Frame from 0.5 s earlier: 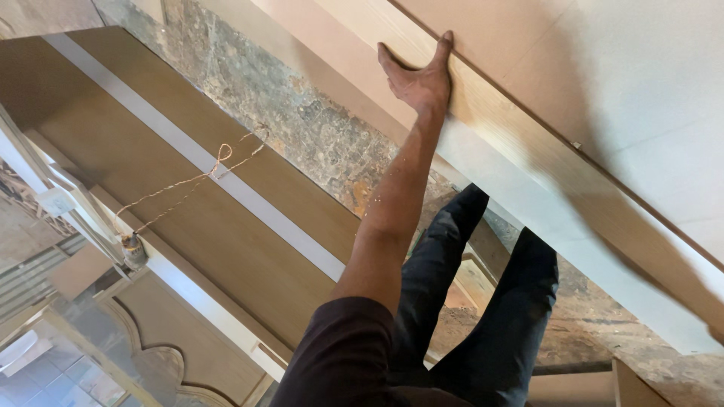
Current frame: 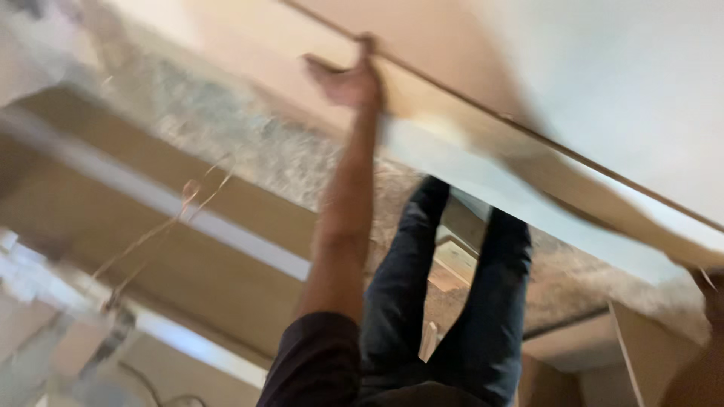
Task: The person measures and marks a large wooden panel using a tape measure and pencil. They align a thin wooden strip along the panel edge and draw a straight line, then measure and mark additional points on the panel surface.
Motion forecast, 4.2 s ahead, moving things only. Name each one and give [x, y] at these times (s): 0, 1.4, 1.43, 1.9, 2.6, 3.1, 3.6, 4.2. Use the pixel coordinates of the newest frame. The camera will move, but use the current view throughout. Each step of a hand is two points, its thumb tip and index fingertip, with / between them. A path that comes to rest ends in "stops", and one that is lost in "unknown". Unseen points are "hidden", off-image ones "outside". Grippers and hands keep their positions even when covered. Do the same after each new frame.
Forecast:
long light wooden strip: [469, 124] [499, 154] [500, 154] [497, 155] [478, 126] [494, 150] stops
left hand: [367, 34]/[305, 56] [350, 28]/[290, 51] [350, 28]/[289, 51] [351, 31]/[293, 53] [354, 27]/[296, 53] [344, 22]/[286, 49] stops

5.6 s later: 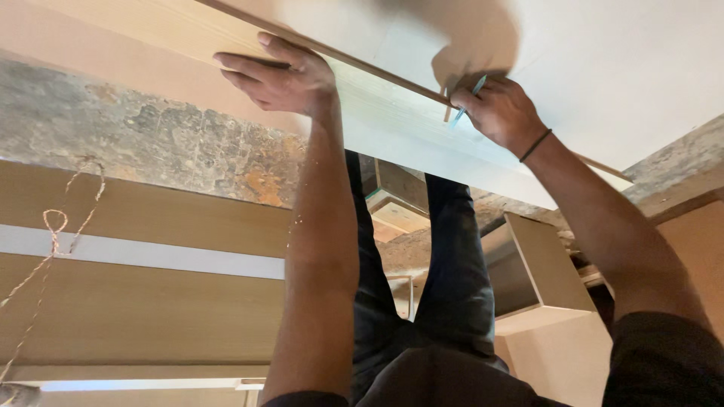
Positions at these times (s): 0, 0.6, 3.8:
long light wooden strip: [379, 99] [386, 101] [306, 47]
small wood scrap: [448, 112] [684, 67] [684, 67]
left hand: [260, 39]/[207, 57] [260, 34]/[210, 54] [295, 23]/[254, 36]
right hand: [466, 102]/[459, 100] [689, 7]/[690, 2] unknown

